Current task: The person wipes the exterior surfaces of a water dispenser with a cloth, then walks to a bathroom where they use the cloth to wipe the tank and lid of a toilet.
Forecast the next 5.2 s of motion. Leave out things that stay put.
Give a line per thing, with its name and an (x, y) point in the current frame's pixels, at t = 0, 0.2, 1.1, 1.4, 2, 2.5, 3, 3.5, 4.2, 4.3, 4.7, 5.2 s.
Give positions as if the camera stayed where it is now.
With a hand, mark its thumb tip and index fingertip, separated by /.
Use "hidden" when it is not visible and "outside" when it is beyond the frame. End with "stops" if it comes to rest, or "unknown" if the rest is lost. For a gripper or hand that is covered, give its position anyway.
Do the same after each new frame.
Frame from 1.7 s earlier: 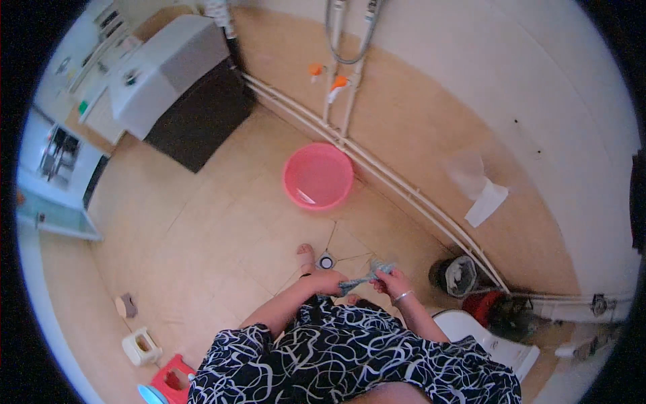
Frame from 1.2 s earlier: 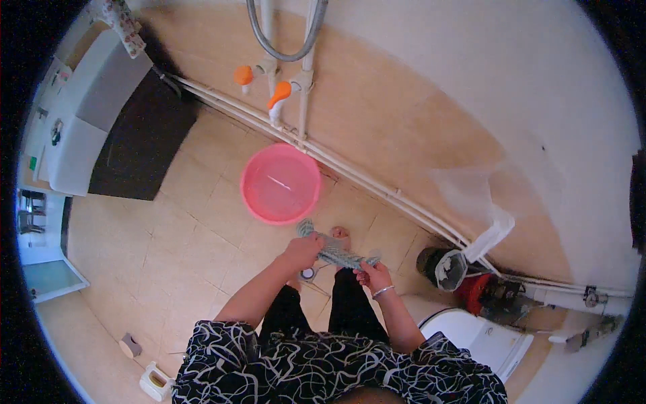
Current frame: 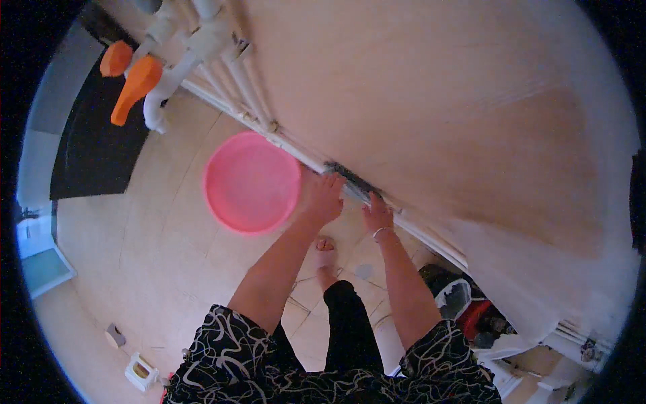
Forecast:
left hand: (337, 197)/(340, 177) (317, 231)/(319, 214) (232, 340)/(232, 337) (240, 342)/(241, 341) (237, 319)/(240, 319) (230, 254)/(232, 253) (213, 237)/(215, 231) (218, 241)/(220, 237) (225, 252)/(228, 250) (225, 252)/(228, 250) (233, 259)/(236, 257) (233, 262)/(236, 260)
right hand: (365, 205)/(374, 192) (371, 203)/(378, 193) (276, 283)/(284, 277) (183, 191)/(203, 180) (222, 198)/(230, 201) (291, 165)/(291, 162) (314, 148)/(320, 141) (301, 148)/(304, 135) (298, 145)/(300, 136) (297, 147)/(299, 140) (293, 186)/(288, 189) (282, 199)/(280, 209)

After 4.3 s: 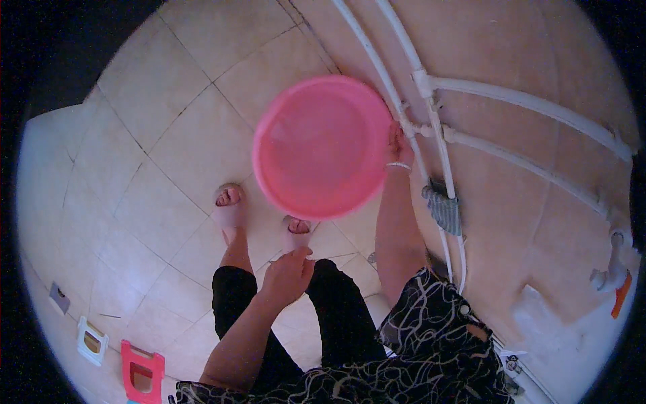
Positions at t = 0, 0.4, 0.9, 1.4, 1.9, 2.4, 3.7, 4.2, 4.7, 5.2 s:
left hand: (311, 263)/(309, 257) (311, 268)/(308, 261) (304, 268)/(301, 261) (299, 283)/(297, 273) (299, 280)/(298, 270) (298, 301)/(294, 294) (266, 310)/(265, 306) (373, 252)/(363, 234) (588, 101)/(572, 114) (588, 145)/(579, 167)
right hand: (405, 135)/(405, 126) (385, 179)/(380, 181) (379, 196)/(373, 206) (336, 205)/(330, 214) (338, 206)/(334, 213) (545, 249)/(540, 238) unknown

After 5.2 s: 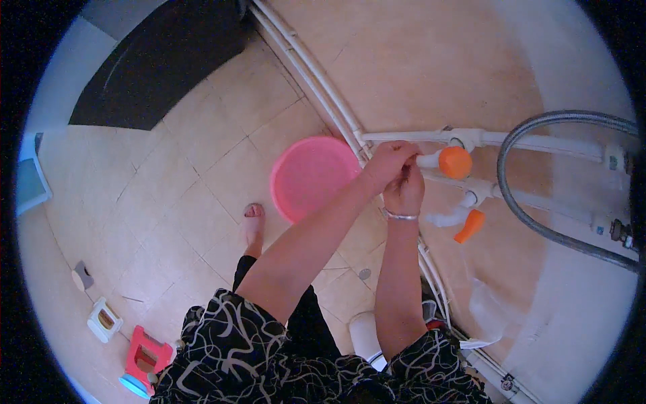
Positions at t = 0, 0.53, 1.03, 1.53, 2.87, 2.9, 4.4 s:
left hand: (413, 144)/(413, 158) (413, 162)/(407, 179) (389, 183)/(385, 198) (365, 244)/(364, 242) (376, 269)/(393, 247) (374, 271)/(392, 250) unknown
right hand: (416, 156)/(404, 151) (407, 174)/(401, 165) (397, 200)/(404, 189) (446, 163)/(478, 143) (384, 235)/(375, 230) (384, 236)/(373, 230) unknown

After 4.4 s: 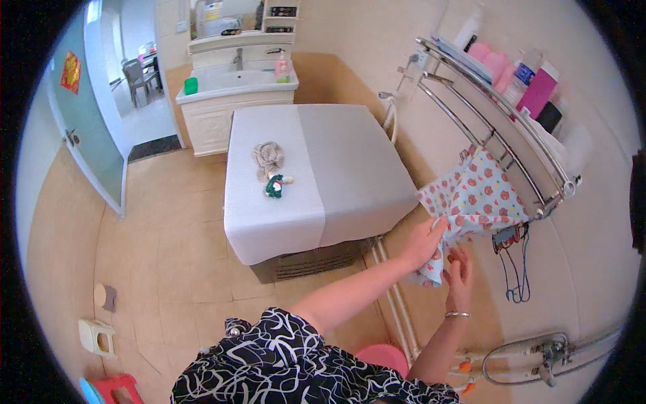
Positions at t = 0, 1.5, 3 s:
pale towel with red pattern: (466, 207) (495, 227) (495, 227)
gray-beige cloth: (268, 158) (268, 146) (134, 157)
left hand: (446, 219)/(446, 236) (264, 149)/(264, 149) (133, 154)/(139, 156)
right hand: (457, 260)/(459, 248) (361, 286)/(363, 283) (161, 162)/(166, 162)

